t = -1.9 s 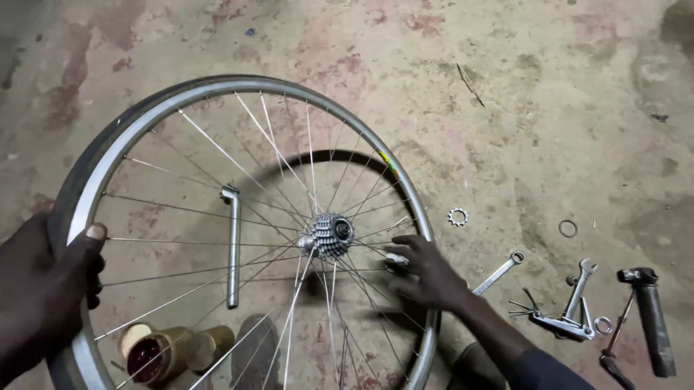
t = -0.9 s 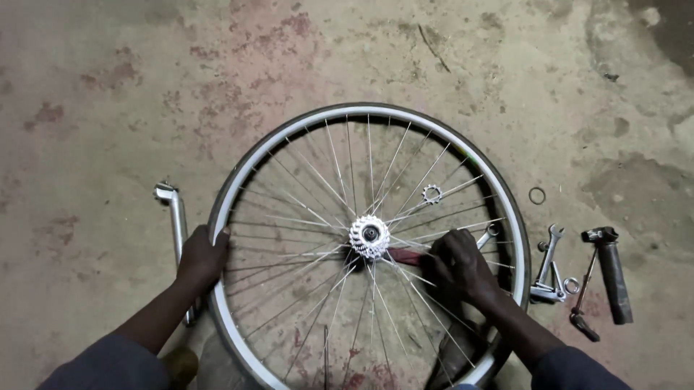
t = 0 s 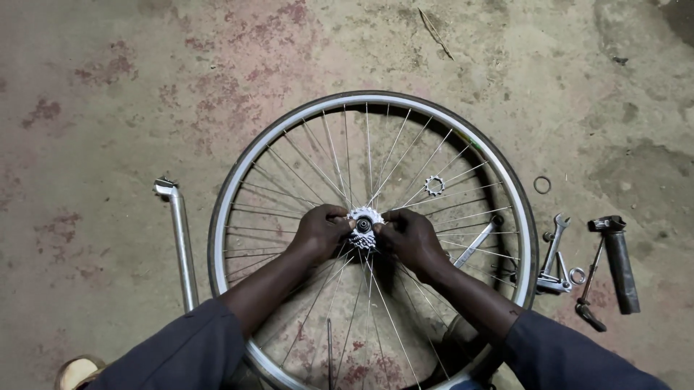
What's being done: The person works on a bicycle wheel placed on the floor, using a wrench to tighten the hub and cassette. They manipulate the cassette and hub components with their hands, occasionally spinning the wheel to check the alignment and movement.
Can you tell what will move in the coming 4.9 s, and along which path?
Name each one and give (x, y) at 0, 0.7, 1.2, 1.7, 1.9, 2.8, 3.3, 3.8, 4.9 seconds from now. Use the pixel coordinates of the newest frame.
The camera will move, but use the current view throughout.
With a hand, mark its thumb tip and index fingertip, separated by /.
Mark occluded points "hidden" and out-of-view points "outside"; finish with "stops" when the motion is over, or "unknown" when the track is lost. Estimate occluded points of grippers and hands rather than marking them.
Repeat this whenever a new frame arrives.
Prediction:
silver cassette sprocket stack: (364, 227) (346, 286) (338, 282) (332, 287) (333, 288) (339, 293) (353, 265) (363, 252) (369, 228)
thin dark spacer ring: hidden hidden hidden hidden hidden (552, 195) (532, 197) stops
left hand: (354, 224)/(347, 217) (336, 294)/(334, 272) (329, 289)/(323, 268) (325, 294)/(320, 274) (324, 299)/(320, 275) (330, 301)/(326, 279) (345, 268)/(339, 250) (357, 251)/(348, 238) (366, 239)/(354, 220)
right hand: (378, 231)/(378, 223) (361, 298)/(365, 279) (374, 250)/(384, 222) (362, 223)/(367, 217) (361, 226)/(365, 222) (543, 201)/(557, 188) (446, 218)/(446, 207) (376, 262)/(380, 238) (381, 241)/(381, 210)

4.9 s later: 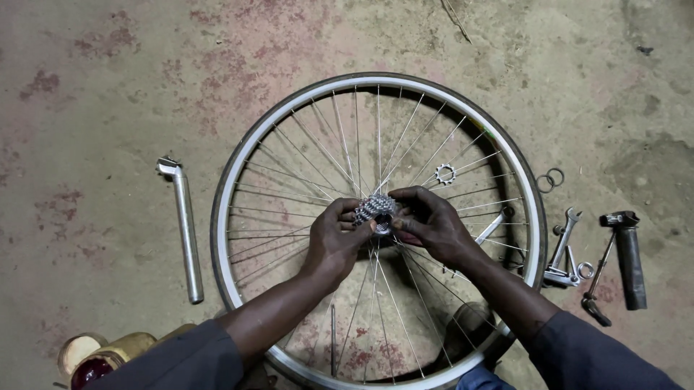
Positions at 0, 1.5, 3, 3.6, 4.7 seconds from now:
silver cassette sprocket stack: (377, 214) (374, 214) (371, 212) (371, 214) (375, 195)
small silver sprocket: hidden hidden (371, 211) (371, 212) (376, 193)
left hand: (373, 226)/(362, 207) (367, 211)/(360, 197) (357, 209)/(356, 205) (355, 207)/(356, 204) (364, 200)/(368, 195)
right hand: (390, 228)/(390, 197) (384, 215)/(392, 204) (374, 226)/(375, 198) (369, 228)/(379, 204) (376, 216)/(382, 190)

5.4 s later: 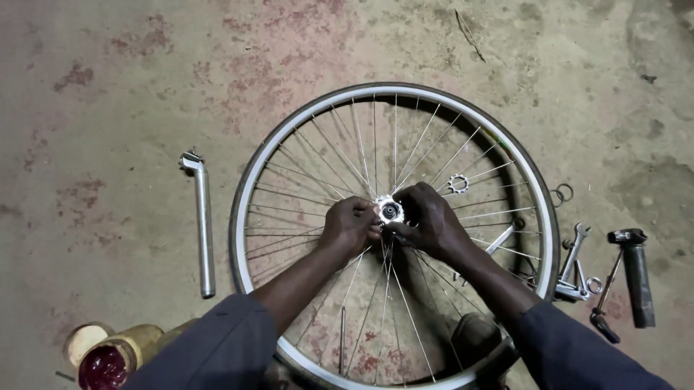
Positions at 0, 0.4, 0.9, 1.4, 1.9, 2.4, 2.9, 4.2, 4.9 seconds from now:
small silver sprocket: (389, 210) (389, 211) (389, 210) (388, 209) (417, 201) (421, 211) (418, 211) (409, 217) (406, 219)
left hand: (379, 215)/(380, 214) (375, 207)/(376, 211) (373, 208)/(374, 213) (370, 204)/(372, 211) (367, 207)/(369, 208) (373, 208)/(365, 212) (374, 208)/(366, 207) (384, 227)/(381, 205) (379, 222)/(383, 204)
right hand: (389, 228)/(397, 199) (388, 226)/(395, 198) (389, 227)/(394, 199) (391, 222)/(393, 199) (419, 210)/(424, 189) (400, 209)/(405, 213) (397, 212)/(399, 209) (390, 221)/(400, 209) (392, 224)/(396, 209)

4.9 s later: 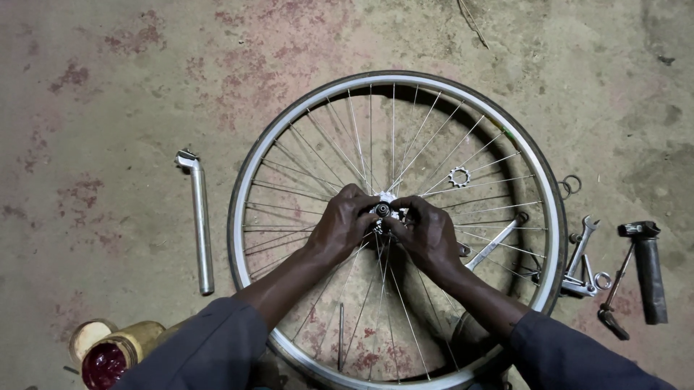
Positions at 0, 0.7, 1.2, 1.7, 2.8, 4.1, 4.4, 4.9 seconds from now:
small silver sprocket: (402, 216) (402, 215) (403, 219) (404, 225) (386, 215) (382, 208) stops
left hand: (375, 219)/(379, 200) (379, 221)/(381, 201) (376, 215)/(380, 205) (381, 219)/(385, 199) (375, 217)/(373, 216) (369, 208)/(366, 212) (369, 207)/(366, 214) (369, 208)/(365, 220)
right hand: (387, 221)/(391, 206) (389, 222)/(392, 205) (394, 227)/(395, 209) (412, 219)/(412, 205) (400, 213)/(399, 204) (396, 208)/(393, 199) stops

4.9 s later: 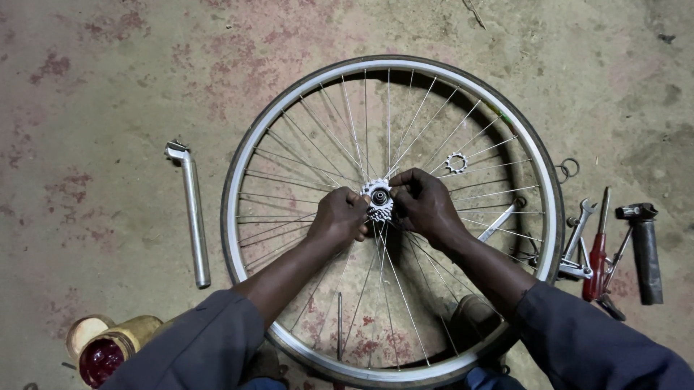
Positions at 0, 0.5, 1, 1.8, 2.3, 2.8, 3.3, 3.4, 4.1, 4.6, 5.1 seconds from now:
bicycle wheel: (390, 219) (390, 219) (390, 219) (330, 208) (372, 216) (371, 219) (378, 216) stops
silver cassette sprocket stack: (378, 202) (378, 202) (378, 202) (314, 185) (369, 193) (375, 202) (372, 200) stops
small silver sprocket: (455, 163) (455, 163) (455, 163) (454, 160) (436, 173) (411, 191) (409, 200) (408, 199) (394, 194) (385, 194) (375, 195)
small silver sprocket: (380, 197) (380, 198) (380, 198) (303, 179) (366, 190) (377, 200) (373, 199) (374, 197) hidden hidden hidden
left hand: (364, 199)/(361, 210) (365, 198)/(360, 206) (386, 237)/(362, 190) (326, 214)/(298, 181) (373, 229)/(343, 189) (379, 234)/(357, 195) (377, 235)/(355, 184) (378, 229)/(358, 177) (388, 200)/(387, 195) (375, 200)/(373, 198) (366, 199)/(361, 203)
right hand: (392, 195)/(391, 186) (403, 187)/(400, 187) (556, 152)/(564, 161) (575, 178)/(553, 183) (573, 188)/(577, 192) (402, 205)/(410, 172) (403, 213)/(410, 186) (402, 211)/(409, 185) (401, 199)/(402, 177) (392, 199)/(392, 186) (385, 197)/(384, 189)

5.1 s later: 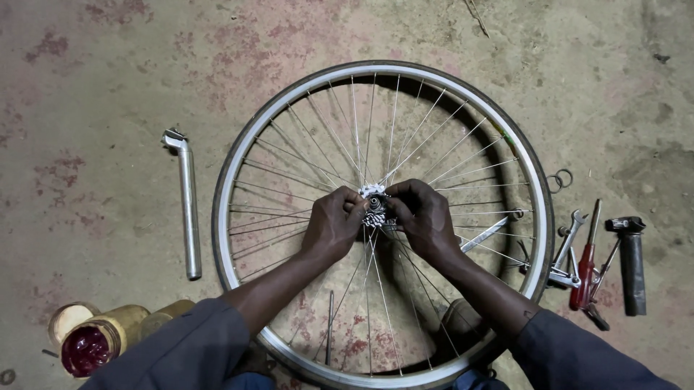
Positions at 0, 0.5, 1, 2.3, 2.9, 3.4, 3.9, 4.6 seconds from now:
bicycle wheel: (382, 221) (382, 221) (382, 221) (382, 221) (373, 226) (369, 226) stops
left hand: (365, 206)/(361, 209) (367, 207)/(363, 209) (364, 206)/(360, 208) (368, 201)/(358, 195) (363, 214)/(368, 195) (373, 226)/(379, 189) stops
right hand: (385, 204)/(384, 196) (388, 202)/(387, 196) (382, 201)/(381, 195) (389, 201)/(384, 189) (371, 211)/(369, 205) (373, 209)/(374, 198) (372, 221)/(378, 201) (376, 226)/(382, 189)

